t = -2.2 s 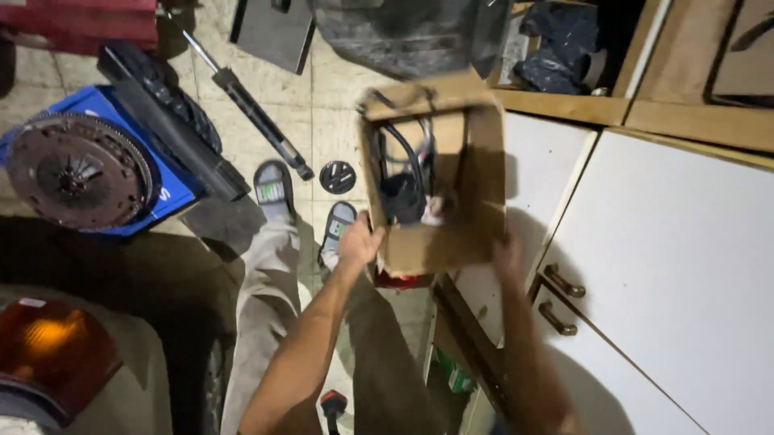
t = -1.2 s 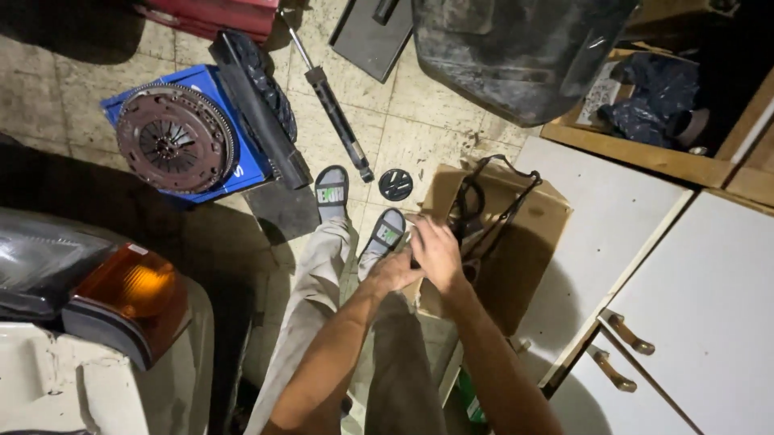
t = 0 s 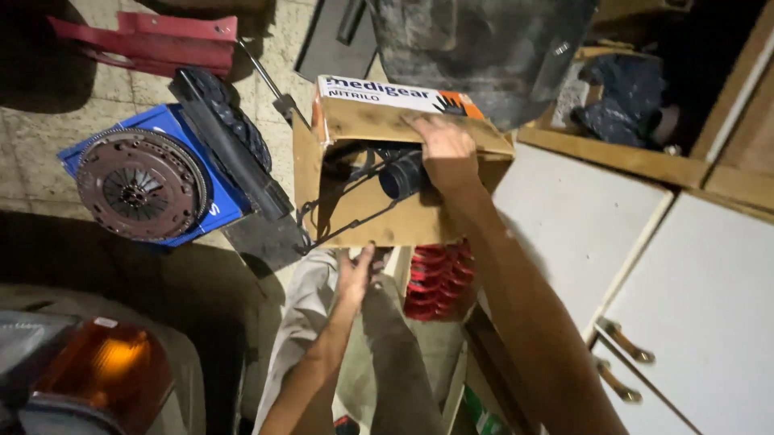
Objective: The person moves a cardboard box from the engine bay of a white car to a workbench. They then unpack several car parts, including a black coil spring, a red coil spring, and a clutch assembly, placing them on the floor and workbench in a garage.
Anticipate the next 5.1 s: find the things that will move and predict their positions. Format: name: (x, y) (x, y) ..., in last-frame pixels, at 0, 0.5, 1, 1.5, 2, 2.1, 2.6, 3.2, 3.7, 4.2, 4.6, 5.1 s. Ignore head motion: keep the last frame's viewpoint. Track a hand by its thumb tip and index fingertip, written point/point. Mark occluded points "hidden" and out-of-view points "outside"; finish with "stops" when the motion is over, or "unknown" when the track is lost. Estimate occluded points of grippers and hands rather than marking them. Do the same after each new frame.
open cardboard box with parts: (399, 169) (376, 156) (398, 149) stops
gray plastic cover: hidden hidden hidden outside outside outside outside outside (231, 351) (274, 426) outside hidden
left hand: (374, 243)/(351, 246) (336, 200)/(320, 207) (351, 209)/(344, 215) (322, 194)/(309, 186) (219, 23)/outside outside outside (179, 167)/(142, 122) (303, 334)/(266, 318) (328, 358)/(309, 355) (257, 192)/(246, 184) (193, 131)/(199, 142)
right hand: (426, 142)/(409, 125) (423, 136)/(421, 132) (444, 124)/(441, 104) (367, 206)/(371, 179) (385, 170)/(388, 153) (386, 180)/(377, 159) (308, 169)/(311, 161) (347, 182)/(358, 171) (311, 267)/(314, 245) (313, 254)/(324, 228) (303, 193)/(319, 175) (221, 77)/(221, 63)

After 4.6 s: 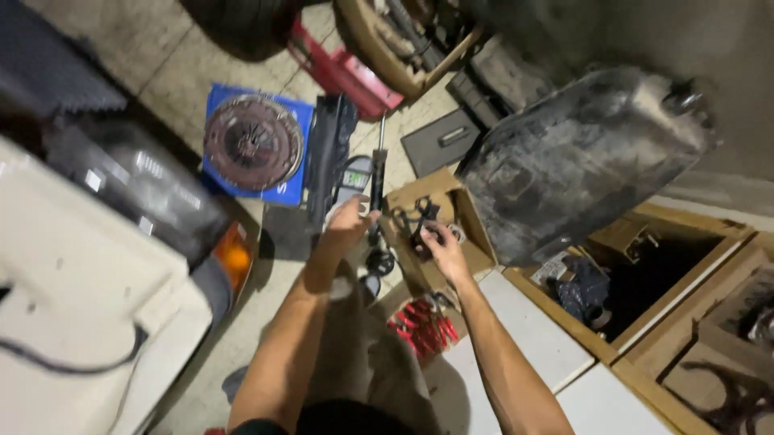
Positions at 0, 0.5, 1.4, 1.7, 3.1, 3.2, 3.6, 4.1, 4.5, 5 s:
open cardboard box with parts: (438, 230) (438, 230) (438, 230) (438, 230) (410, 223) (407, 222) (399, 314) (409, 333) (430, 313) (430, 313)
red car grille: (345, 73) (345, 73) (340, 80) (370, 124) (481, 359) (499, 367) (542, 380) (481, 385) (451, 356) (480, 356)
left hand: (379, 211)/(367, 200) (342, 144)/(334, 149) (317, 148)/(306, 155) (339, 130)/(319, 138) (387, 245)/(382, 238) (376, 248)/(368, 253) (384, 313)/(375, 306) (442, 357)/(416, 318) (447, 348)/(438, 322) (424, 318)/(409, 301)
right hand: (415, 231)/(420, 225) (391, 133)/(393, 124) (388, 133)/(398, 127) (424, 193)/(437, 185) outside outside outside outside outside (439, 389)/(447, 391)

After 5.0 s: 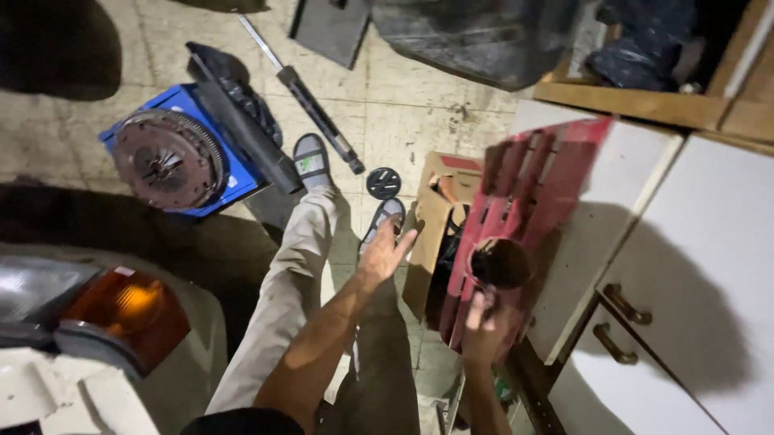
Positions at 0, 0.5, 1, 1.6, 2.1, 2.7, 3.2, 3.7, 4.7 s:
red car grille: (520, 230) (525, 188) (525, 188) (525, 188) (525, 188) (525, 188) (525, 188) (525, 188) hidden
black shock absorber: (308, 103) (308, 103) (315, 94) (396, 103) (436, 121) stops
long black plastic trim: (248, 127) (248, 127) (239, 106) (241, 102) (252, 179) (359, 356) hidden hidden hidden
left hand: (413, 231)/(397, 218) (306, 171)/(290, 176) (278, 138)/(243, 138) (271, 148)/(239, 142) (280, 224)/(242, 215) (375, 379)/(349, 366) (277, 200)/(277, 208) (215, 150)/(218, 157) (166, 177)/(174, 200)
right hand: (477, 296)/(492, 292) (326, 167)/(334, 157) (324, 125)/(335, 102) (414, 104)/(413, 94) (372, 118)/(378, 89) (349, 144)/(355, 111) (335, 146)/(340, 118) (277, 122)/(278, 107) (178, 96)/(194, 86)

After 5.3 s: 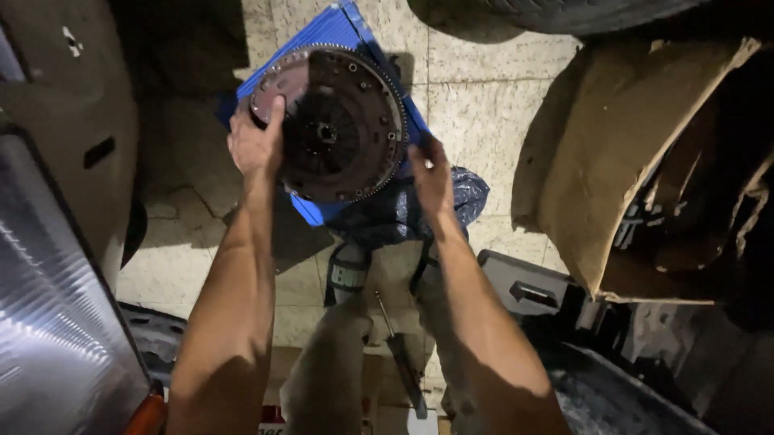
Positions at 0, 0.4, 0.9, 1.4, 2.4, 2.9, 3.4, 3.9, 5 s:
rusty clutch assembly: (327, 124) (322, 125) (316, 146) (321, 161) (306, 169) (313, 185) (306, 205) stops
flat blue box: (333, 115) (327, 111) (326, 129) (330, 149) (320, 159) (331, 176) (301, 206) stops
left hand: (282, 102)/(248, 98) (260, 154)/(255, 164) (249, 162)/(245, 176) (302, 59)/(278, 56) (390, 123)/(353, 84) (397, 183)/(395, 149) (439, 307)/(416, 286) (411, 357)/(400, 325) outside
right hand: (408, 147)/(421, 132) (401, 127)/(416, 114) (405, 188)/(409, 180) (405, 143)/(404, 130) (392, 205)/(399, 188) (391, 245)/(393, 243) (453, 305)/(455, 287) (512, 356)/(513, 335) unknown

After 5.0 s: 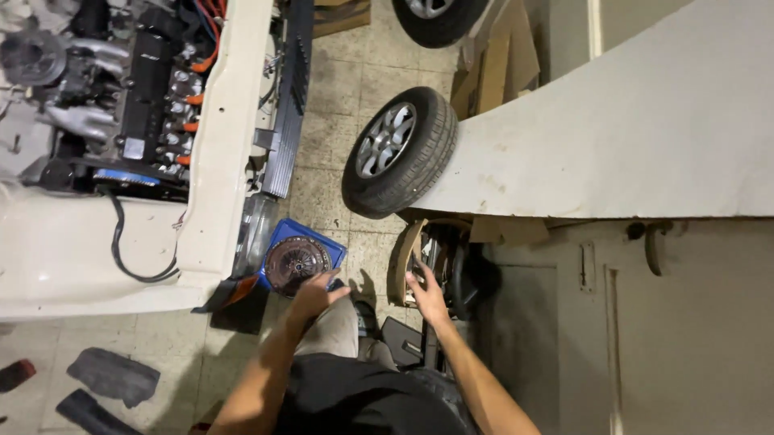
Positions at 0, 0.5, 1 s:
left hand: (352, 291)/(340, 270) (345, 266)/(336, 252) (334, 227)/(331, 220)
right hand: (409, 271)/(418, 261) (387, 262)/(403, 264) (371, 226)/(374, 225)

